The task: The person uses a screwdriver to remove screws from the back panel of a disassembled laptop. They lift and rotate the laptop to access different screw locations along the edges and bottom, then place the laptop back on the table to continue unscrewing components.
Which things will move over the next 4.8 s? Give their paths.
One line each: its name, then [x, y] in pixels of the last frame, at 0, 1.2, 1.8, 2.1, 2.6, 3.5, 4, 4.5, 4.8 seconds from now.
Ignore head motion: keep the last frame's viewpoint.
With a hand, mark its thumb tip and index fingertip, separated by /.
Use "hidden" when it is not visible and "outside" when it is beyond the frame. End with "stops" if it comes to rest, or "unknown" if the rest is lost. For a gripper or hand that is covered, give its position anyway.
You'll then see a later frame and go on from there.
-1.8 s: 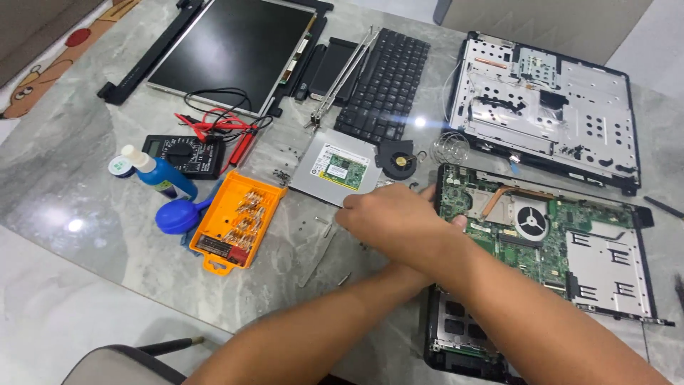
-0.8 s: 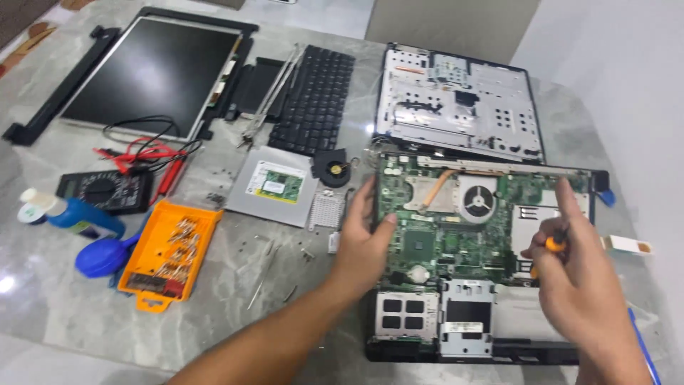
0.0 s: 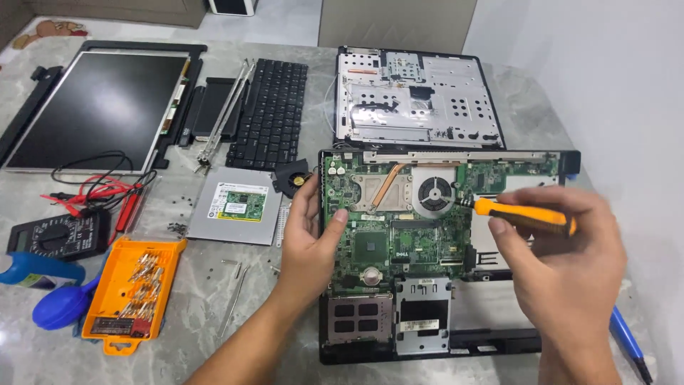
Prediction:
laptop base with green motherboard: [447, 251] [445, 278] [440, 276] [439, 274] [450, 276] [446, 276] [471, 282] [491, 285] [509, 275]
orange and black screwdriver: [515, 215] [522, 178] [387, 194] [384, 205] [420, 194] hidden hidden outside outside
left hand: [344, 211]/[320, 175] [357, 221]/[327, 181] [349, 220]/[320, 182] [346, 220]/[324, 182] [345, 221]/[331, 176] [326, 234]/[327, 194] [313, 249]/[298, 212] [287, 291]/[265, 242] [216, 300]/[285, 225]
right hand: [498, 219]/[532, 200] [508, 187]/[541, 151] [388, 201]/[379, 180] [387, 199]/[381, 184] [422, 196]/[393, 174] unknown

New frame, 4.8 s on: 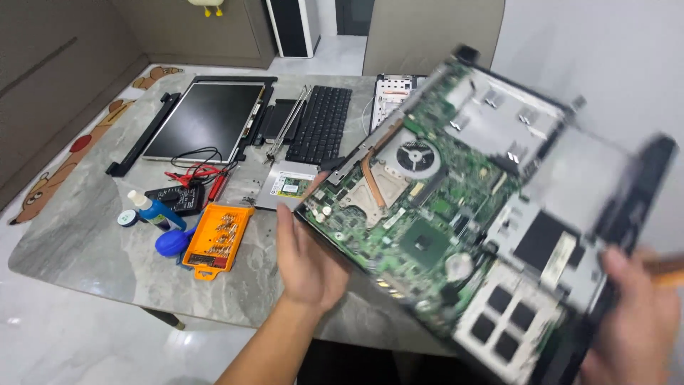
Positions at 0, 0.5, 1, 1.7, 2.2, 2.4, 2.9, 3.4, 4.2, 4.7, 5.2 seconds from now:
laptop base with green motherboard: [481, 214] [457, 173] [441, 169] [447, 171] [457, 182] [459, 182] [456, 177] [465, 179] [482, 187] [501, 202] [491, 222]
orange and black screwdriver: [663, 269] [535, 122] [498, 128] [501, 129] [496, 134] [495, 135] [509, 132] [547, 117] [588, 126] [591, 153] [674, 200]
left hand: [282, 206]/[326, 174] [424, 237]/[412, 190] [468, 268]/[419, 196] [534, 329]/[448, 218] [579, 380]/[472, 252] [581, 382]/[474, 252] [545, 369]/[462, 245] [492, 337]/[432, 244] [469, 339]/[439, 252] [476, 358]/[455, 283] [391, 272]/[371, 229]
right hand: [609, 258]/[616, 265] [509, 135]/[509, 139] [481, 137]/[480, 144] [485, 137]/[484, 145] [481, 146]/[480, 149] [480, 147]/[481, 151] [492, 144]/[495, 147] [527, 130]/[522, 128] [564, 133]/[566, 140] [586, 165]/[578, 159] [626, 209]/[642, 221]

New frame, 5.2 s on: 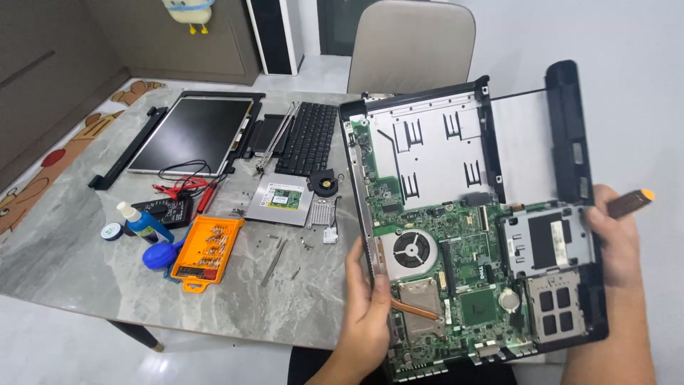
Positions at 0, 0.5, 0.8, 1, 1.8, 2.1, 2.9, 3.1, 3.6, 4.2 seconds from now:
laptop base with green motherboard: [472, 227] [472, 232] [469, 236] [462, 241] [439, 306] [435, 300] [431, 302] [435, 307] [454, 314] [456, 306]
orange and black screwdriver: [626, 204] [618, 217] [612, 217] [592, 224] [562, 295] [552, 298] [538, 299] [555, 310] [592, 306] [587, 297]
left hand: [384, 274]/[362, 235] [370, 273]/[360, 243] [365, 271]/[356, 246] [363, 272]/[353, 246] [348, 290]/[339, 265] [341, 293]/[333, 267] [346, 301]/[339, 268] [347, 290]/[336, 273] [370, 269]/[354, 252] [363, 284]/[353, 264]
right hand: [588, 213]/[602, 224] [584, 221]/[599, 237] [579, 223]/[595, 238] [560, 230]/[573, 234] [534, 295]/[541, 307] [522, 298]/[535, 310] [510, 297]/[525, 313] [525, 308]/[537, 322] [559, 301]/[574, 313] [537, 298]/[553, 307]

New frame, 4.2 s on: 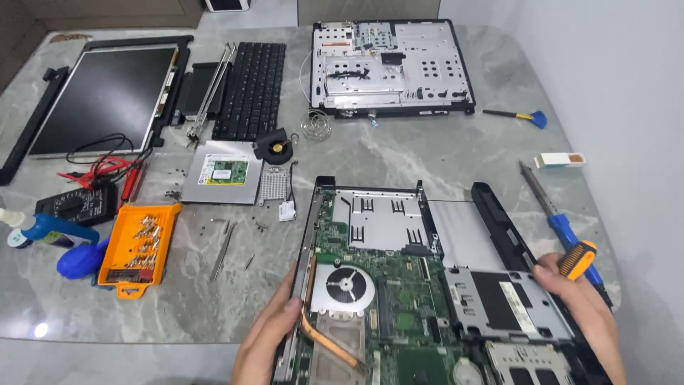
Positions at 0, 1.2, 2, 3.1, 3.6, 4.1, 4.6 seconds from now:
laptop base with green motherboard: [427, 291] [431, 281] [457, 263] [453, 117] [455, 103] [430, 95] [440, 119]
orange and black screwdriver: [575, 262] [601, 267] [653, 220] [591, 183] [565, 199] [521, 177] [524, 190]
left hand: [311, 289]/[307, 254] [303, 288]/[308, 253] [117, 366]/[247, 232] [234, 130]/[241, 80] [233, 52]/[265, 22] [251, 43]/[275, 41] [237, 135]/[246, 106]
right hand: [519, 267]/[536, 274] [555, 276]/[573, 281] outside/[597, 230] [612, 132]/[580, 160] [517, 205]/[511, 223] [486, 190]/[468, 202] [553, 151]/[513, 194]

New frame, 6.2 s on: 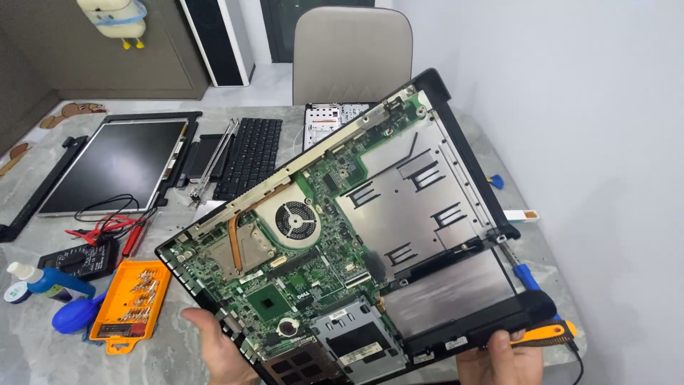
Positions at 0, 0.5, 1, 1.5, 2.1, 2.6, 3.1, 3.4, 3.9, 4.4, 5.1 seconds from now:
laptop base with green motherboard: [358, 257] [361, 268] [359, 303] [370, 316] [375, 318] [379, 316] [379, 317] [379, 318] [378, 317] [381, 317] [383, 314]
orange and black screwdriver: [538, 335] [568, 326] [602, 316] [493, 239] [458, 220] [457, 213] [458, 213] [461, 212] [455, 216] [448, 215] [447, 232]
left hand: [185, 308]/[192, 324] [184, 331]/[193, 313] [193, 364]/[187, 340] [256, 291]/[253, 302] [267, 287]/[261, 290] [301, 300]/[266, 281] [307, 306]/[268, 280] [306, 307]/[270, 279] [307, 309]/[267, 282] [300, 302]/[265, 273] [340, 265]/[336, 243]

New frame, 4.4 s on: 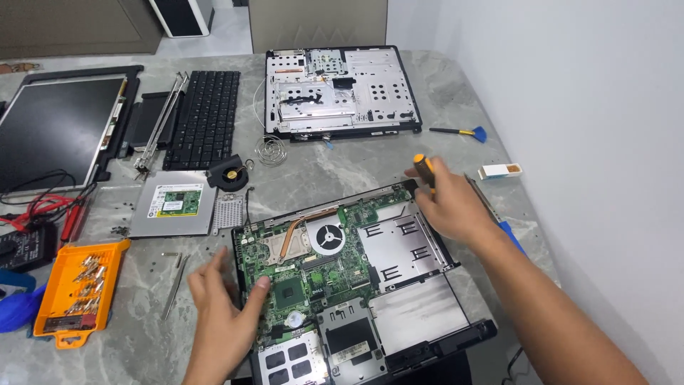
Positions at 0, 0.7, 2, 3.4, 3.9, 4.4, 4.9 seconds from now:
laptop base with green motherboard: [355, 287] [358, 283] [353, 271] [352, 274] [351, 281] [343, 254] [329, 229]
orange and black screwdriver: [425, 173] [425, 192] [457, 174] [422, 156] [378, 197] [403, 177] [417, 169]
left hand: [265, 278]/[225, 248] [309, 234]/[304, 211] [301, 228]/[294, 194] [263, 230]/[272, 223] [258, 220]/[270, 219] [250, 192]/[263, 188] [229, 182]/[213, 169]
right hand: [420, 191]/[422, 177] [407, 202]/[403, 184] [439, 177]/[437, 182] [406, 165]/[407, 141] [378, 202]/[368, 191] [393, 166]/[384, 161] [398, 142]/[400, 137]

